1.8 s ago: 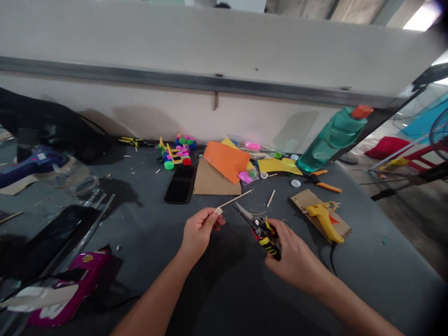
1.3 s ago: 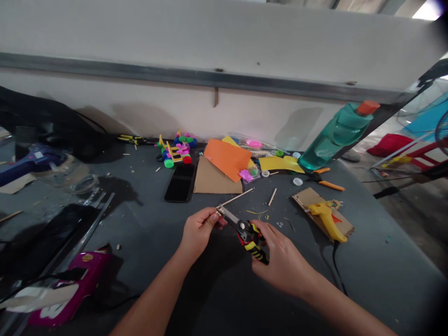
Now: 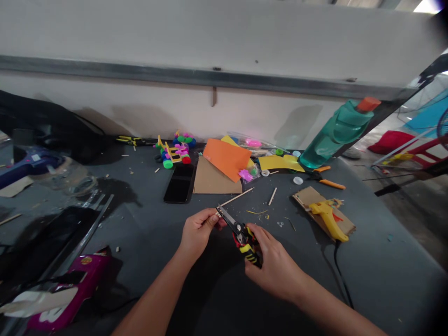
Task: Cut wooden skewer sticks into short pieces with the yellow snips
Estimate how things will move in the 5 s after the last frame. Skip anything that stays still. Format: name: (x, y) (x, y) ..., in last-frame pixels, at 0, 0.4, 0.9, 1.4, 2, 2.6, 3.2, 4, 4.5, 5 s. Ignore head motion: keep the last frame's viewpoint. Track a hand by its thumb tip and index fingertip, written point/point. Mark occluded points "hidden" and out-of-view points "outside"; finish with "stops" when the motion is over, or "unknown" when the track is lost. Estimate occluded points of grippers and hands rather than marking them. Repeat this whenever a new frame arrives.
yellow and black snips: (244, 239) (244, 236) (264, 218) (276, 222) stops
bunch of short wooden stick pieces: (218, 214) (218, 214) (221, 212) (232, 219) (238, 222) (241, 220) (235, 228) (234, 223) (233, 226) (232, 221)
left hand: (221, 215)/(223, 224) (220, 215)/(223, 220) (223, 215)/(226, 220) (235, 222)/(237, 231) (242, 228)/(245, 231) (242, 226)/(245, 232) (236, 232)/(234, 240) (232, 220)/(228, 234) (230, 222)/(229, 240) (232, 223)/(230, 236)
right hand: (252, 260)/(243, 227) (253, 254)/(246, 224) (265, 229)/(266, 209) (233, 219)/(229, 218) (241, 217)/(237, 219) (242, 218)/(241, 223) (239, 224)/(240, 229) (240, 219)/(239, 227) (237, 223)/(237, 230) (246, 220)/(246, 221)

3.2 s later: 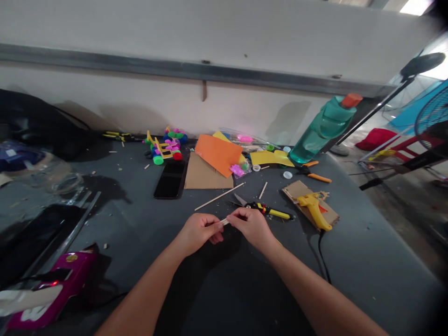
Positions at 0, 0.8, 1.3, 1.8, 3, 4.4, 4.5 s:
yellow and black snips: (263, 210) (263, 210) (263, 210) (263, 210) (239, 229) (245, 220) (258, 199)
bunch of short wooden stick pieces: (225, 221) (224, 216) (222, 219) (221, 215) (214, 208) (216, 207) (215, 204)
left hand: (225, 225)/(224, 233) (221, 214)/(218, 227) (220, 215)/(218, 233) (221, 216)/(220, 229) (216, 209)/(216, 221) (216, 209)/(217, 221) (214, 205)/(217, 217)
right hand: (228, 217)/(229, 223) (229, 212)/(229, 221) (227, 216)/(226, 223) (235, 213)/(235, 214) (252, 253)/(244, 222) (252, 237)/(250, 217) (260, 216)/(266, 200)

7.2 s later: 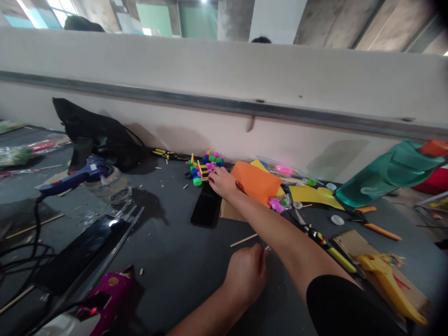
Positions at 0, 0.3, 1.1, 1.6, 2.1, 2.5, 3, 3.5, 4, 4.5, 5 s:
long wooden skewer: (245, 240) (245, 240) (245, 240) (245, 240) (245, 240) (245, 240) (245, 240) (245, 240) (245, 240) (245, 240) (267, 253)
bunch of short wooden stick pieces: (267, 248) (267, 249) (260, 238) (253, 233) (249, 228) (256, 232) (250, 208) (250, 209) (249, 210) (251, 212) (254, 209)
single short wooden stick piece: hidden hidden (246, 195) (253, 208) stops
left hand: (264, 253)/(263, 265) (264, 254)/(263, 265) (259, 242)/(262, 256) (254, 236)/(259, 249) (251, 230)/(257, 243) (256, 234)/(261, 243) (261, 245)/(266, 250) (261, 246)/(266, 251) (261, 247)/(266, 251) (262, 247)/(267, 251) (238, 226)/(240, 233)
right hand: (210, 179)/(209, 179) (211, 179)/(210, 178) (251, 198)/(253, 200) (254, 214)/(257, 218) (260, 224)/(251, 219) (258, 221)/(257, 225) (249, 217)/(249, 218) (250, 217)/(246, 202) (252, 216)/(250, 203) (250, 212)/(250, 212) (269, 233)/(268, 234)

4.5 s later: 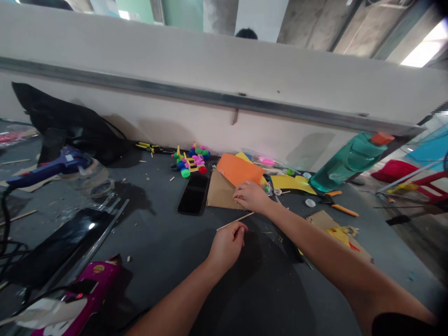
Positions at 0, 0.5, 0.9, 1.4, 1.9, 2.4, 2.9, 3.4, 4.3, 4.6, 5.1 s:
yellow and black snips: (294, 243) (294, 243) (294, 243) (294, 243) (294, 243) (294, 243) (294, 243) (294, 243) (304, 260) (284, 270) (279, 273)
long wooden skewer: (236, 220) (239, 221) (267, 229) (281, 263) (302, 250) (308, 247) (308, 244) (272, 238) (259, 258) (261, 254) (259, 252)
left hand: (243, 228)/(248, 232) (221, 210)/(224, 217) (229, 215)/(226, 210) (259, 242)/(257, 236) (246, 229)/(245, 228) (244, 225)/(241, 225) (243, 225)/(244, 223) (231, 215)/(234, 218) (254, 241)/(260, 237) (255, 242)/(258, 248) (252, 243)/(254, 255)
right hand: (234, 199)/(235, 200) (250, 216)/(250, 218) (270, 236)/(268, 237) (279, 265)/(276, 268) (304, 250)/(306, 249) (314, 252)/(314, 250) (325, 243)/(318, 237) (288, 252)/(288, 241) (306, 281)/(298, 257) (290, 294)/(285, 266) (287, 297)/(280, 268)

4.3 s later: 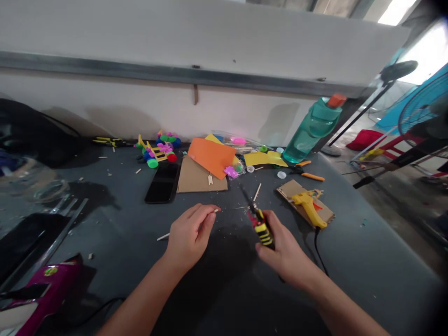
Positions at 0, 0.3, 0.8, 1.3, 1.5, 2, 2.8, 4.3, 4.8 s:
yellow and black snips: (260, 225) (242, 237) (238, 242) (236, 244) stops
left hand: (211, 216)/(219, 212) (210, 217)/(215, 222) (208, 218)/(210, 229) (209, 219)/(213, 229) (208, 220)/(209, 232) (208, 219)/(209, 233) stops
right hand: (263, 243)/(256, 224) (249, 258)/(244, 234) (247, 261)/(241, 237) (246, 266)/(241, 243) (246, 269)/(239, 246) (244, 269)/(238, 245) (244, 270)/(238, 250) (245, 273)/(243, 255) (245, 272)/(244, 256)

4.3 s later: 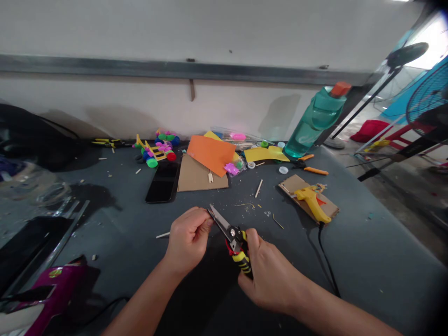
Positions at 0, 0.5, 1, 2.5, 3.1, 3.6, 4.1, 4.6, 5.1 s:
yellow and black snips: (237, 245) (236, 244) (240, 240) (237, 243) (236, 243) (239, 233) (235, 241) stops
left hand: (211, 218)/(209, 235) (211, 217)/(210, 235) (212, 217)/(217, 225) (208, 216)/(212, 220) (208, 217)/(210, 226) (205, 210)/(209, 215) (204, 213)/(205, 226) stops
right hand: (247, 270)/(245, 253) (247, 270)/(246, 254) (247, 264)/(244, 246) (245, 266)/(244, 249) (243, 265)/(241, 250) (243, 253)/(244, 239) (242, 263)/(241, 246) (241, 269)/(236, 248) (244, 262)/(241, 247)

